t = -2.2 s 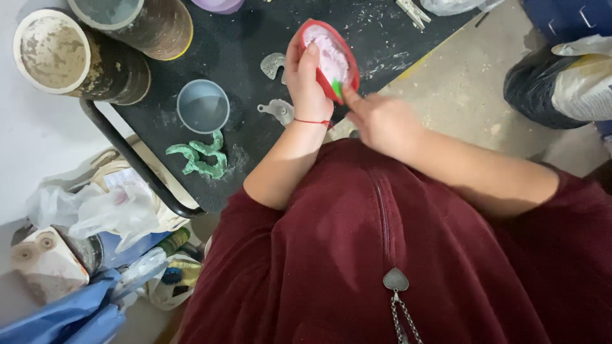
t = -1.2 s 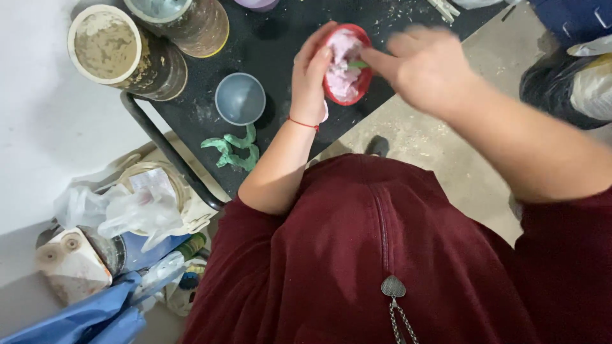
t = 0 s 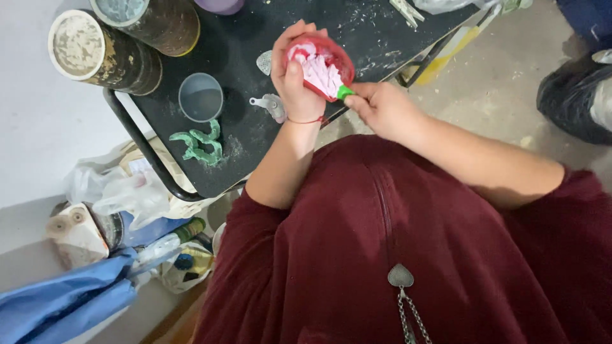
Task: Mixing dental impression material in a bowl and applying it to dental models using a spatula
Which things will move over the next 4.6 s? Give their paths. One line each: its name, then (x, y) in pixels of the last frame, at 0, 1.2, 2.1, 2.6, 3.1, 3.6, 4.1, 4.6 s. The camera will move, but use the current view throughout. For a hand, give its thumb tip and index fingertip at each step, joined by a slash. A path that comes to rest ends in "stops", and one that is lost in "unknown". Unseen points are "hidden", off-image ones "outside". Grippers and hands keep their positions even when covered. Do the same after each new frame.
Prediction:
red mixing bowl: (320, 66) (321, 56) (348, 74) (317, 55) (321, 50) (324, 50) (344, 61) (354, 56)
green spatula: (344, 93) (332, 68) (356, 36) (331, 96) (326, 81) (339, 75) (361, 24) (370, 18)
left hand: (296, 65)/(301, 30) (310, 55)/(301, 15) (330, 52)/(333, 42) (297, 78)/(286, 35) (301, 43)/(286, 19) (316, 53)/(304, 12) (343, 45)/(341, 16) (338, 41)/(334, 18)
right hand: (347, 100)/(342, 100) (356, 77)/(336, 59) (363, 31)/(346, 28) (336, 98)/(327, 110) (339, 110)/(331, 77) (351, 100)/(337, 65) (390, 12)/outside (383, 12)/outside

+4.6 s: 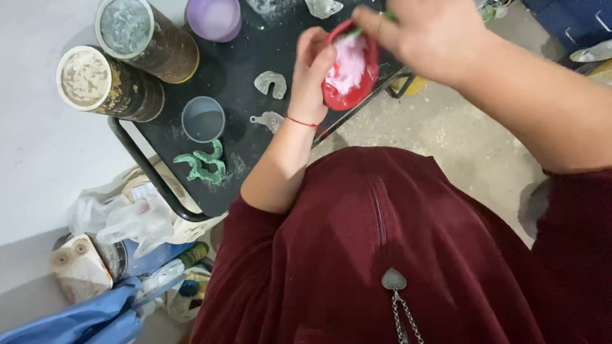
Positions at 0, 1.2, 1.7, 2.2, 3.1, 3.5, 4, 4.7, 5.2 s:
red mixing bowl: (349, 67) (316, 58) (326, 67) (348, 71) (355, 66) (350, 52) (341, 49) (346, 42) (337, 53)
green spatula: (361, 31) (404, 68) (395, 72) (373, 48) (357, 82) (350, 54) (347, 50) (378, 12) (363, 103)
left hand: (333, 54)/(327, 35) (291, 52)/(295, 33) (304, 56)/(308, 37) (339, 78)/(335, 35) (328, 62)/(344, 28) (328, 39)/(336, 15) (327, 39)/(325, 12) (330, 37)/(329, 7) (304, 54)/(315, 23)
right hand: (372, 25)/(364, 7) (419, 77)/(416, 57) (411, 78)/(407, 80) (387, 52)/(380, 37) (403, 97)/(365, 71) (387, 76)/(372, 52) (387, 69)/(369, 47) (418, 12)/outside (367, 102)/(360, 117)

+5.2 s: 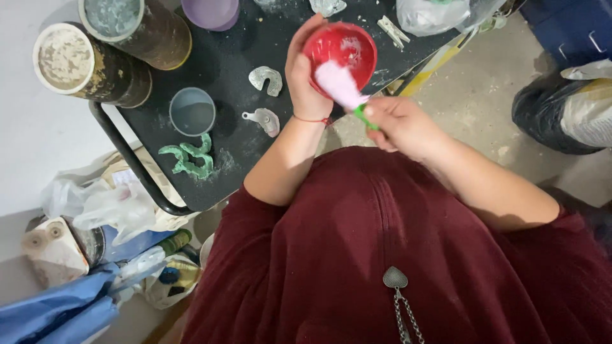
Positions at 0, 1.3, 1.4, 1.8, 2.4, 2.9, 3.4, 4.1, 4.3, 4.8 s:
red mixing bowl: (340, 59) (356, 64) stops
green spatula: (361, 111) (433, 54) (413, 29) (411, 12) (411, 48) (403, 59) (401, 57) (400, 72) (399, 75) (401, 79)
large perforated metal impression tray: (327, 6) (360, 6) (353, 18) (341, 17) (367, 54) (368, 78) (368, 70) (368, 79) (368, 81) (370, 87)
left hand: (305, 55)/(320, 23) (361, 33)/outside (355, 33)/(349, 10) (336, 28)/(337, 16) (387, 92)/(360, 2) (395, 120)/(372, 29) (369, 88)/(358, 82) (361, 99)/(365, 106) (359, 99)/(364, 107) (367, 104)/(362, 105)
right hand: (366, 110)/(357, 125) (436, 53)/(426, 71) (416, 20)/(411, 52) (391, 22)/(401, 26) (382, 57)/(393, 62) (374, 75)/(389, 78) (376, 71)/(396, 85) (372, 86)/(401, 100) (372, 88)/(403, 104) (374, 93)/(404, 108)

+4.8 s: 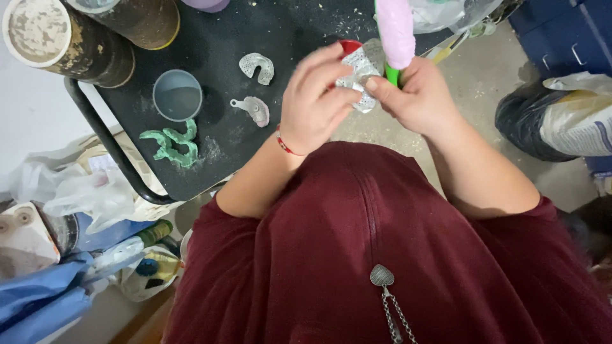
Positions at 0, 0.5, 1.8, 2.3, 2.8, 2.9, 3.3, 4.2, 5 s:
green spatula: (394, 70) (395, 68) (379, 64) (406, 61) (388, 49) (371, 54) (383, 65) (397, 35) (365, 67)
large perforated metal impression tray: (362, 75) (358, 82) (333, 58) (346, 74) (336, 51) (334, 46) (323, 44) (357, 50) (318, 37)
left hand: (359, 93)/(353, 94) (371, 115)/(364, 36) (351, 97)/(337, 12) (360, 113)/(357, 27) (359, 87)/(330, 3) (352, 80)/outside (347, 77)/outside (377, 98)/outside (337, 81)/outside
right hand: (366, 83)/(395, 100) (371, 84)/(371, 73) (406, 74)/(392, 58) (420, 50)/(446, 77) (420, 70)/(413, 48) (405, 82)/(394, 55) (412, 70)/(391, 58) (396, 68)/(409, 22) (378, 102)/(378, 71)

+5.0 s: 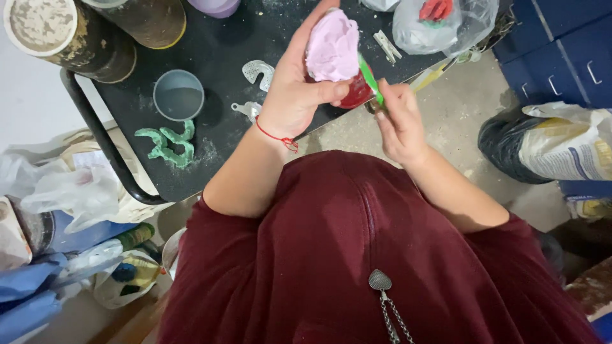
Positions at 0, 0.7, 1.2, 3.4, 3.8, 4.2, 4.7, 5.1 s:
green spatula: (371, 80) (392, 75) (398, 69) (352, 89) stops
large perforated metal impression tray: (333, 48) (363, 69) (344, 66) (221, 138) (224, 134) (228, 126) (231, 135) (235, 129)
left hand: (349, 89)/(334, 7) (376, 111)/(366, 23) (357, 114)/(350, 16) (248, 156)/(201, 116) (251, 152)/(205, 112) (259, 147)/(210, 104) (259, 156)/(209, 112) (261, 153)/(217, 104)
right hand: (380, 114)/(382, 85) (383, 113)/(391, 73) (399, 101)/(412, 74) unknown

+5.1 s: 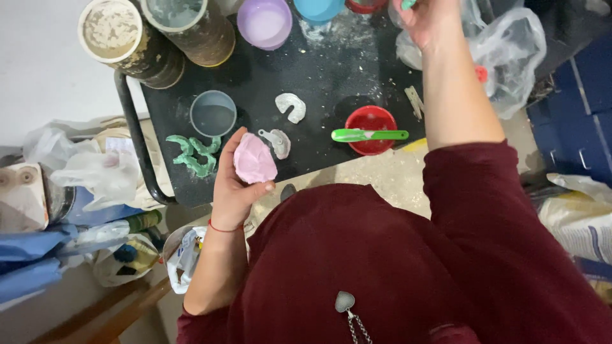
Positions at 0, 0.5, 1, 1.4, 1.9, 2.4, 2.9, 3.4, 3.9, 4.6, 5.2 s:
large perforated metal impression tray: (254, 160) (327, 127) (374, 132) (378, 132) (380, 142) (383, 145) (395, 149) (409, 140) (416, 162) (419, 168) (422, 175)
green dental model: hidden (447, 68) (466, 133) (473, 136) (412, 153) (397, 161) (409, 165) (407, 159) (417, 180) (415, 184) (421, 190)
left hand: (273, 186)/(243, 133) (341, 162)/(326, 96) (381, 171)/(383, 98) (385, 173)/(389, 96) (388, 184)/(399, 104) (385, 181)/(404, 110) (387, 183)/(419, 113) (405, 175)/(406, 128) (410, 182)/(418, 142) (409, 189)/(421, 156) (413, 187)/(425, 162)

